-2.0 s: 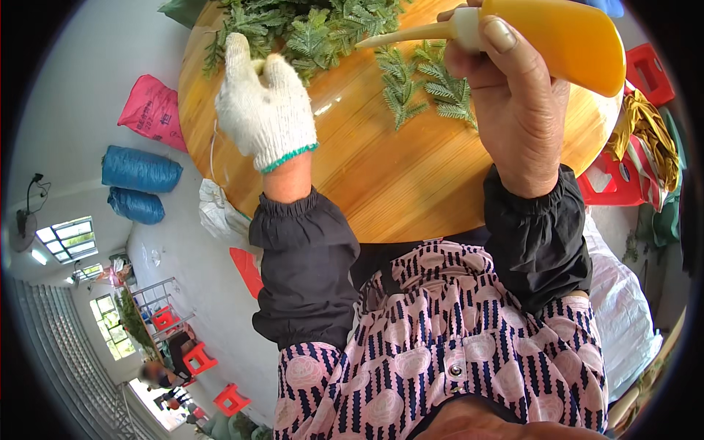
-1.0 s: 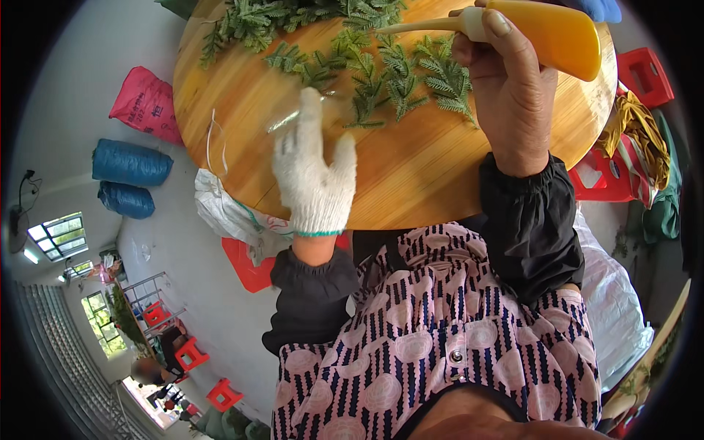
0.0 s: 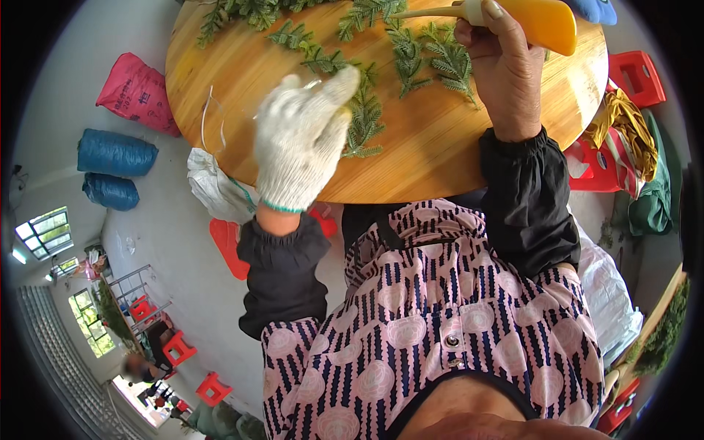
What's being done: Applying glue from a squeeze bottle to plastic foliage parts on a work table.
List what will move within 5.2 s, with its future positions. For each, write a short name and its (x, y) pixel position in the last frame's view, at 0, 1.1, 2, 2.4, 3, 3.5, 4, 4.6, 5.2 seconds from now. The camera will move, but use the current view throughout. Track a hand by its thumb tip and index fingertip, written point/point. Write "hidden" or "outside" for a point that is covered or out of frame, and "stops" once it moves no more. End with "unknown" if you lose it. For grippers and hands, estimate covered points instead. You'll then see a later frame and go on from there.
yellow glue squeeze bottle: (528, 22) (493, 88) (470, 71) (471, 71) (472, 71) (481, 73) (484, 87) (486, 125) (497, 152)
green plastic fir sprig: (363, 119) (363, 119) (393, 104) (393, 104) (393, 107) (399, 104) (390, 107) (387, 110) (386, 113)
left hand: (338, 105)/(346, 67) (365, 110)/(319, 67) (381, 108)/(358, 56) (381, 109)/(365, 54) (380, 108)/(366, 60) (385, 105)/(374, 58) (378, 109)/(364, 61) stops
right hand: (494, 4)/(488, 1) (443, 91)/(443, 64) (411, 101)/(413, 73) (413, 102)/(418, 76) (421, 101)/(405, 92) (422, 106)/(414, 95) (429, 99)/(415, 102) (426, 138)/(413, 129) (424, 168)/(431, 152)

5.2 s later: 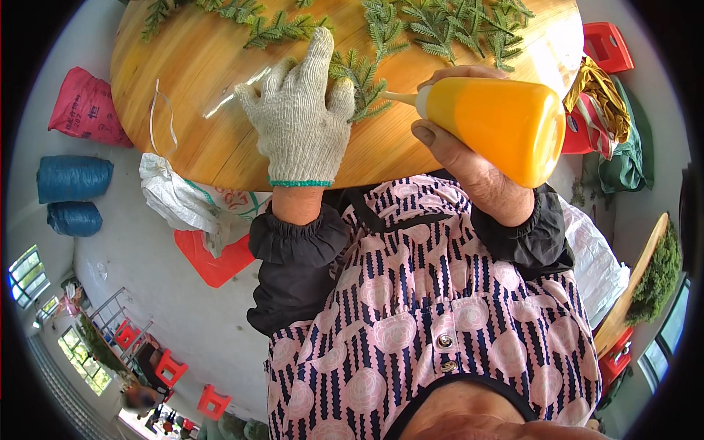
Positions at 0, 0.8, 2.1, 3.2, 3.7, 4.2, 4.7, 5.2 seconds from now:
yellow glue squeeze bottle: (493, 121) (513, 138) (495, 160) (599, 167) (562, 148) (530, 126) (454, 51) (416, 24)
green plastic fir sprig: (359, 86) (363, 89) (369, 96) hidden (442, 24) (442, 24) hidden hidden
green plastic fir sprig: (284, 31) (284, 31) (284, 31) (284, 31) (276, 31) (300, 65) (305, 66) (324, 58)
left hand: (340, 83)/(324, 35) (370, 108)/(361, 50) (357, 107)/(361, 62) (452, 38)/(445, 3) (263, 57)/(247, 24) (280, 77)/(267, 20) (307, 69)/(286, 13) (335, 68)/(289, 8)
right hand: (410, 143)/(420, 125) (439, 142)/(442, 101) (410, 172)/(426, 137) (582, 160)/(571, 105) (527, 149)/(522, 104) (482, 134)/(475, 96) (382, 90)/(374, 77) (344, 60)/(363, 40)

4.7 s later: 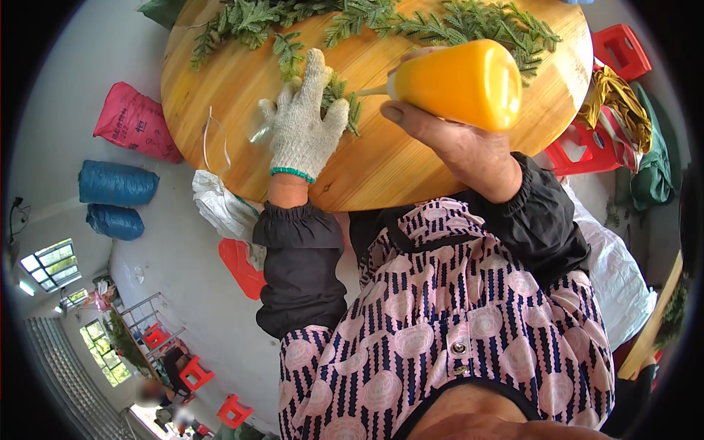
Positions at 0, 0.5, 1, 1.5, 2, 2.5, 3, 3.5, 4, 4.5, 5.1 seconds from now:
yellow glue squeeze bottle: (456, 84) (421, 63) (416, 65) (411, 70) (411, 65) (405, 65) (418, 78) (423, 94) (435, 114) (450, 137) (554, 141)
green plastic fir sprig: (338, 101) (351, 95) (348, 97) (342, 97) (341, 95) (339, 96) (339, 96) (339, 95) (345, 95) (342, 100) (390, 91)
left hand: (340, 104)/(316, 54) (364, 103)/(318, 49) (360, 103)/(314, 51) (342, 103)/(305, 54) (347, 99)/(303, 50) (343, 102)/(304, 52) (336, 103)/(306, 51) (324, 104)/(324, 74) (332, 102)/(329, 74) (333, 98)/(316, 56) (299, 68)/(254, 46)
right hand: (399, 125)/(387, 115) (364, 100)/(379, 82) (367, 104)/(364, 84) (360, 110)/(357, 93) (372, 97)/(353, 88) (363, 107)/(348, 96) (384, 112)/(358, 100) (380, 124)/(357, 111) (385, 142)/(370, 130) (390, 165)/(390, 128) (523, 142)/(519, 102)

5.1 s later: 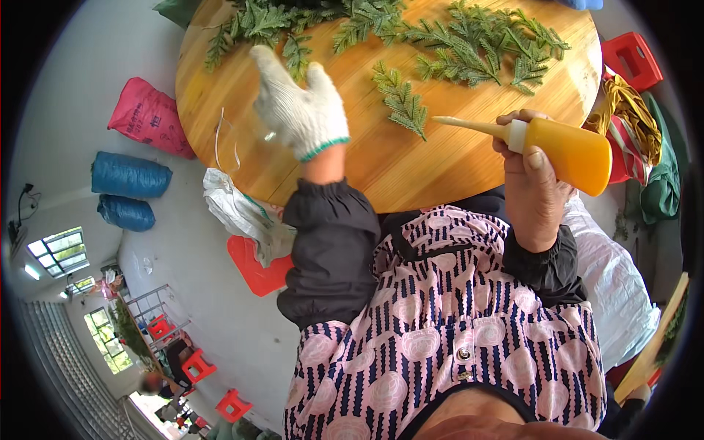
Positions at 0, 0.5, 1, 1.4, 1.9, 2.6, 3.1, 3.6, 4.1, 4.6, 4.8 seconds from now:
yellow glue squeeze bottle: (563, 152) (542, 146) (514, 138) (425, 113) (397, 93) (396, 99) (406, 112) (417, 125) (426, 142) (441, 158) (449, 162)
green plastic fir sprig: (296, 54) (311, 121) (323, 144) (339, 137) (351, 128) (342, 130) (344, 137) (341, 138) stops
left hand: (310, 72)/(265, 49) (278, 134)/(275, 99) (298, 132)/(285, 88) (339, 131)/(297, 90) (356, 125)/(305, 86) (340, 131)/(307, 88) (349, 134)/(321, 95) (339, 133)/(320, 97) (328, 131)/(315, 97) stops
right hand: (532, 153)/(530, 111) (507, 153)/(500, 114) (463, 155)/(466, 106) (377, 147)/(372, 121) (348, 137)/(357, 114) (349, 142)/(359, 119) (358, 152)/(363, 131) (368, 163)/(355, 147) (378, 172)/(358, 164) (380, 198)/(375, 164) (390, 204)/(384, 178)

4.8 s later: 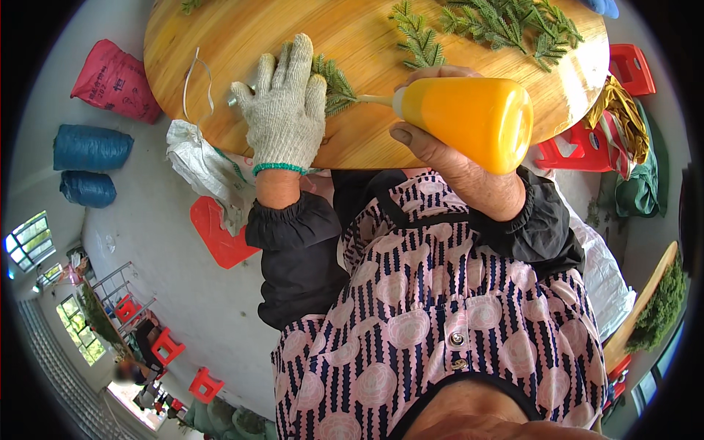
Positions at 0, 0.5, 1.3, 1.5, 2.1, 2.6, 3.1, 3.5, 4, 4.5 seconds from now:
yellow glue squeeze bottle: (466, 118) (513, 117) (587, 162) (584, 156) (562, 132) (444, 44) (398, 19) (394, 19) (404, 35) (428, 41)
green plastic fir sprig: (331, 85) (327, 82) (445, 52) stops
green plastic fir sprig: hidden hidden outside (309, 21) (330, 66) (328, 56) (325, 48) (323, 48) (316, 50) (331, 53)
left hand: (314, 80)/(304, 40) (309, 82)/(298, 43) (324, 1)/outside (273, 27)/outside (286, 58)/(250, 41) (328, 65)/(284, 32) (343, 59)/(290, 29) (343, 59)/(289, 28) (327, 64)/(286, 29) (327, 69)/(292, 30)
right hand: (393, 158)/(390, 127) (435, 138)/(443, 108) (550, 145)/(559, 111) (541, 145)/(551, 109) (504, 133)/(504, 82) (375, 90)/(361, 76) (339, 59)/(355, 35) (338, 59)/(353, 36) (357, 77)/(332, 58) (377, 88)/(358, 70)

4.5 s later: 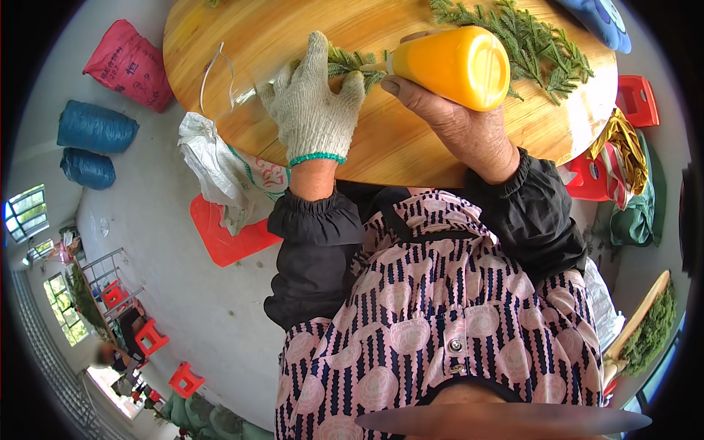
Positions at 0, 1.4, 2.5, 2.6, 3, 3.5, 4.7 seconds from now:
yellow glue squeeze bottle: (451, 66) (493, 103) (618, 133) (618, 133) (614, 134) (613, 132) (613, 139)
bunch of plastic fir sprigs: (528, 46) (528, 46) (538, 58) (533, 56) (531, 53) (462, 82) (559, 45)
green plastic fir sprig: (560, 52) (560, 52) (560, 52) (560, 52) (560, 52) (560, 52) (582, 65)
left hand: (346, 80)/(317, 37) (336, 80)/(312, 44) (532, 84)/(534, 22) (537, 86)/(536, 28) (524, 41)/(541, 26) (418, 96)/(447, 57) (556, 61)/(558, 49)
right hand: (397, 106)/(382, 86) (437, 113)/(445, 85) (624, 128)/(610, 107) (625, 130)/(609, 107) (622, 131)/(607, 107) (620, 126)/(606, 105) (624, 140)/(608, 112)

